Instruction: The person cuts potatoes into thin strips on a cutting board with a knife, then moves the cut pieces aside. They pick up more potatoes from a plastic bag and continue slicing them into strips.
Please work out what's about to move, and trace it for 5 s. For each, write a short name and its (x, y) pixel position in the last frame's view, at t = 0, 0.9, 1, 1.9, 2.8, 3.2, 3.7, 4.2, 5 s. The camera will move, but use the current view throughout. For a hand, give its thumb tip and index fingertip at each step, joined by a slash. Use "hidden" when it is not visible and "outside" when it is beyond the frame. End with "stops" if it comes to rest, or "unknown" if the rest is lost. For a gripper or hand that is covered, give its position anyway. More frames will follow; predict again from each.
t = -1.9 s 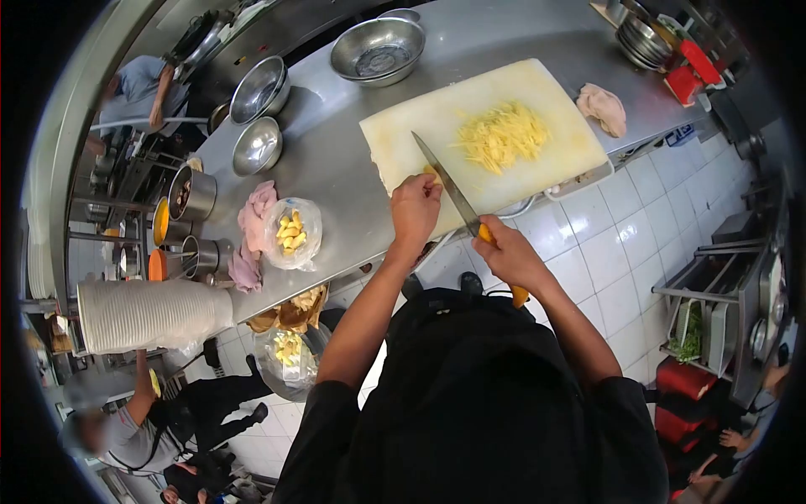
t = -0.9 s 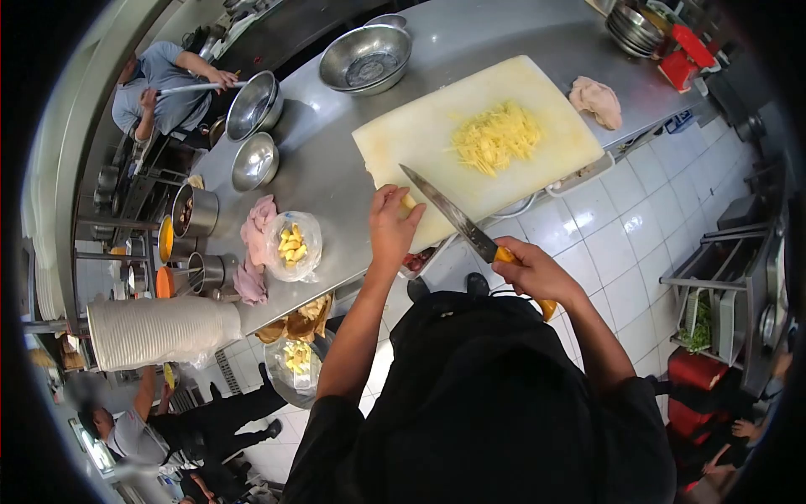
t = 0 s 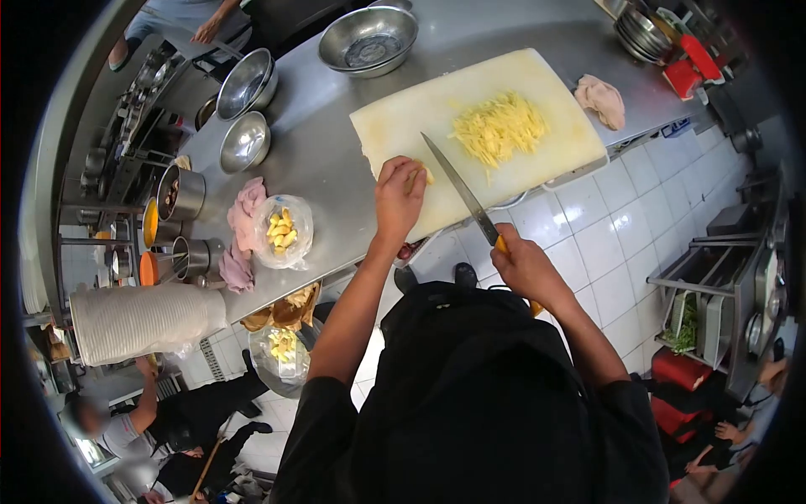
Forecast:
knife with orange handle: (481, 219) (560, 231) (563, 236) (496, 216) (494, 219) (499, 219) (481, 229) (479, 233) (516, 210)
left hand: (421, 172)/(418, 163) (454, 107)/(458, 103) (453, 106)/(456, 101) (422, 150)/(418, 145) (416, 161)/(415, 159) (416, 162)/(414, 159) (415, 177)/(412, 170) (421, 174)/(418, 170) (441, 157)/(454, 143)
right hand: (494, 255)/(499, 231) (555, 272)/(560, 257) (557, 276)/(562, 260) (507, 255)/(513, 237) (508, 251)/(514, 242) (511, 251)/(515, 237) (500, 269)/(504, 247) (498, 272)/(503, 250) (537, 263)/(534, 229)

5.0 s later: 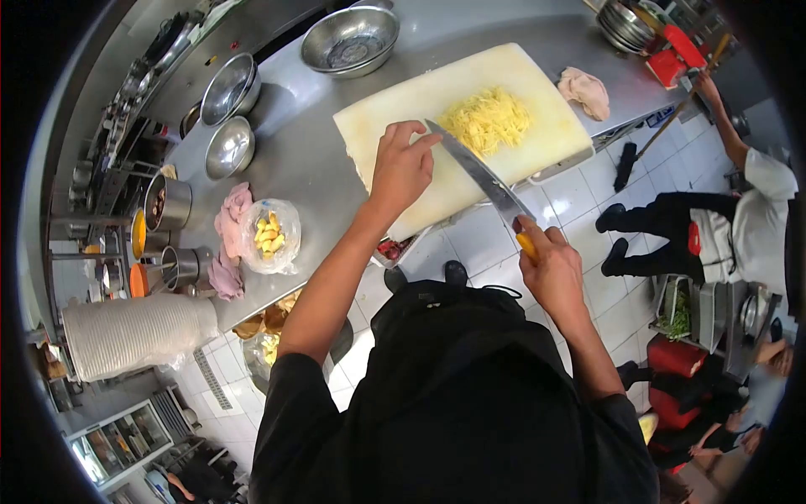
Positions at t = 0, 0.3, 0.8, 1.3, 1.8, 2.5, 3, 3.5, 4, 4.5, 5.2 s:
knife with orange handle: (504, 203) (516, 207) (462, 213) (444, 197) (437, 191) (424, 179) (415, 168) (431, 170) (428, 178) (436, 182) (420, 170)
left hand: (426, 153)/(438, 139) (434, 145)/(449, 129) (399, 170)/(395, 163) (402, 169)/(400, 166) stops
right hand: (527, 255)/(523, 221) (537, 259)/(536, 226) (473, 241)/(479, 223) (457, 222)/(465, 211) (449, 215)/(456, 201) (433, 198)/(445, 193) (423, 185)/(434, 183) (441, 188)/(451, 183) (436, 198)/(445, 194) (442, 198)/(454, 196) (427, 189)/(436, 186)

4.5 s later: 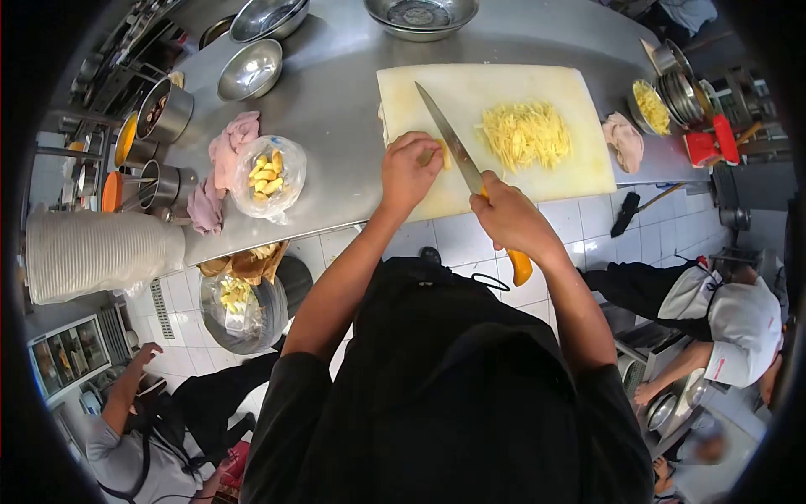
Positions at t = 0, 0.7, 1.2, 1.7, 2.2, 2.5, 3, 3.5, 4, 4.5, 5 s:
knife with orange handle: (474, 179) (455, 159) (466, 174) (460, 160) (458, 166) (457, 157) (458, 154) (459, 167) stops
right hand: (475, 198)/(485, 199) (457, 181)/(465, 180) (470, 192)/(477, 194) (462, 175)/(467, 174) (461, 186)/(467, 185) (459, 174)/(464, 172) (460, 171)/(466, 169) (463, 187)/(469, 186) (460, 177)/(465, 175) (458, 182)/(464, 181) (462, 185)/(467, 182)

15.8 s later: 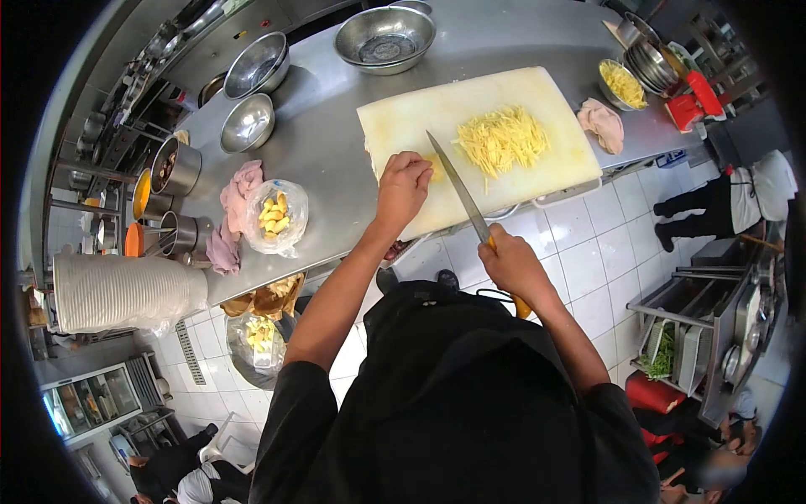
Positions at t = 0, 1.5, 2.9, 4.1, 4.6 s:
knife with orange handle: (479, 222) (487, 223) (486, 227) (442, 164) (438, 161)
right hand: (483, 246)/(491, 241) (490, 247)/(497, 246) (494, 257)/(505, 257) (443, 180)/(451, 177) (442, 180)/(450, 178)

